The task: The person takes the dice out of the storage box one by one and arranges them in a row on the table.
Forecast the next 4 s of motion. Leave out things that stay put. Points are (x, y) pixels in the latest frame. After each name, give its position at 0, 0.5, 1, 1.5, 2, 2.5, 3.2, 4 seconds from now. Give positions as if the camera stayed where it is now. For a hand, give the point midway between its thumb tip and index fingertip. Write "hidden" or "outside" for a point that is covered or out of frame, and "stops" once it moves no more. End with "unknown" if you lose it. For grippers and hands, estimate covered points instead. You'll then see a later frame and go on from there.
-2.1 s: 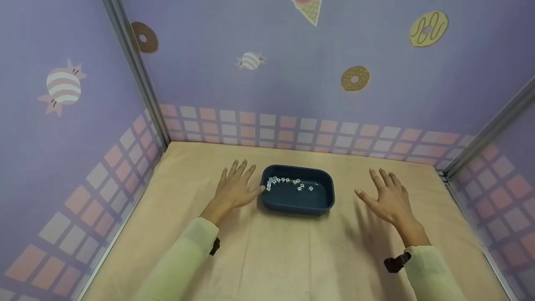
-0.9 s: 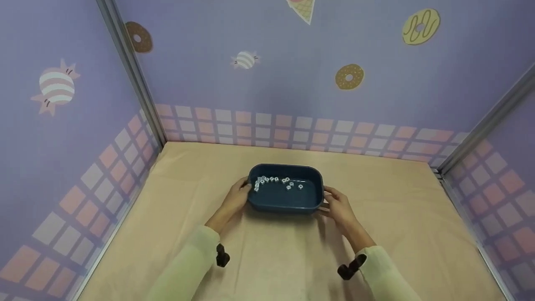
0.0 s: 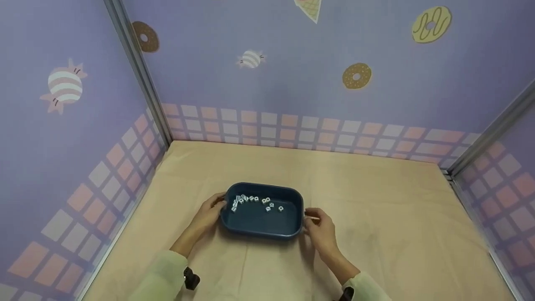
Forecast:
small white die: (281, 208) (281, 208) (281, 209) (280, 210) (280, 210) (311, 204) (312, 221) (314, 222)
right hand: (302, 208) (277, 198) (276, 204) (278, 206) (275, 206) (306, 201) (310, 219) (309, 219)

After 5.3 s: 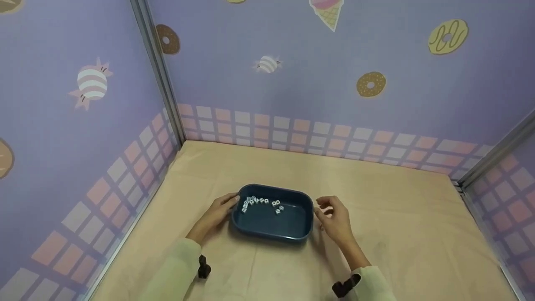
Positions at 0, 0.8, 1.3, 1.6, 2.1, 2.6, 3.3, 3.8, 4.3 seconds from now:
small white die: (278, 212) (278, 212) (278, 212) (278, 212) (278, 212) (277, 213) (278, 217) (275, 212) (318, 206)
right hand: (311, 202) (275, 205) (274, 207) (274, 208) (274, 209) (274, 211) (274, 214) (271, 208) (313, 202)

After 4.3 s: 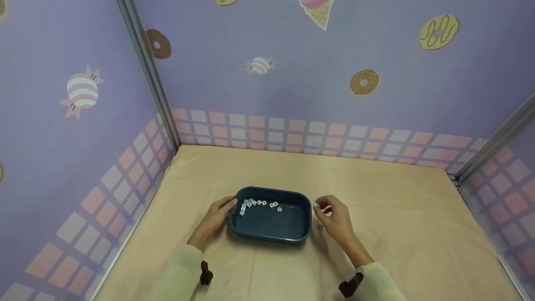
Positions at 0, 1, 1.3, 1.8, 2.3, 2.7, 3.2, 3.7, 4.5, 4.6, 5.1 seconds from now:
small white die: (316, 207) (326, 227) stops
small white die: (279, 209) (279, 209) (279, 209) (279, 209) (279, 209) (279, 209) (279, 210) (279, 210) (298, 202) (314, 204) (331, 226)
right hand: (311, 202) (322, 225) (321, 225) (320, 225) (322, 213) (289, 196) (273, 201) (275, 208) (296, 200) (309, 201) (328, 223)

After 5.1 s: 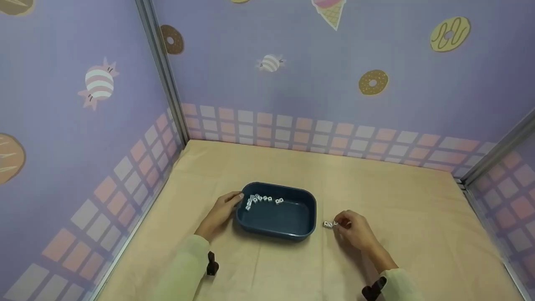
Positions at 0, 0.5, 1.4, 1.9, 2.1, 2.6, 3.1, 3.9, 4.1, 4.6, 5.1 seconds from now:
small white die: (281, 200) (281, 200) (281, 200) (281, 200) (281, 200) (282, 203) (317, 206) (339, 225) stops
right hand: (332, 221) (331, 223) (283, 191) (276, 196) (276, 198) (278, 202) (312, 204) (335, 223) stops

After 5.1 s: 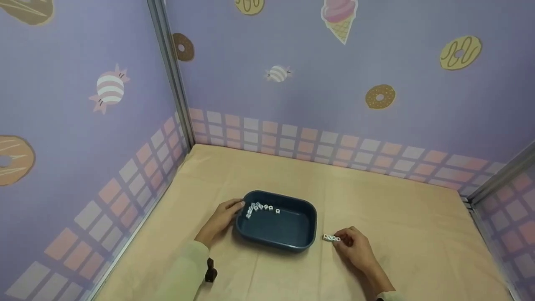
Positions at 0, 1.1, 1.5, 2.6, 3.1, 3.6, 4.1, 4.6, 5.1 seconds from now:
small white die: (278, 211) (278, 211) (278, 211) (278, 211) (278, 210) (277, 212) (333, 227) (345, 240) (343, 241)
right hand: (331, 236) (331, 236) (332, 235) (278, 203) (274, 207) (274, 210) (328, 225) (341, 238) (337, 238)

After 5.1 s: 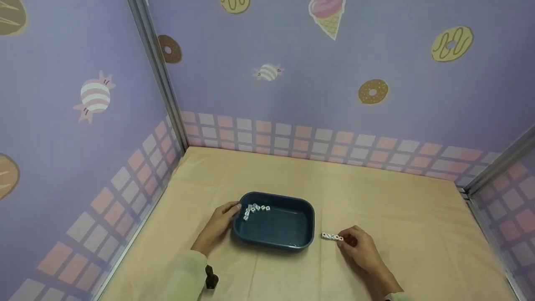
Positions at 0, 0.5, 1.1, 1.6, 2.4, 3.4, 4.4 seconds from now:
small white die: (267, 208) (267, 208) (267, 208) (267, 208) (267, 208) (268, 215) (349, 235)
right hand: (335, 236) (334, 235) (312, 209) (267, 201) (261, 202) (264, 212) (344, 233)

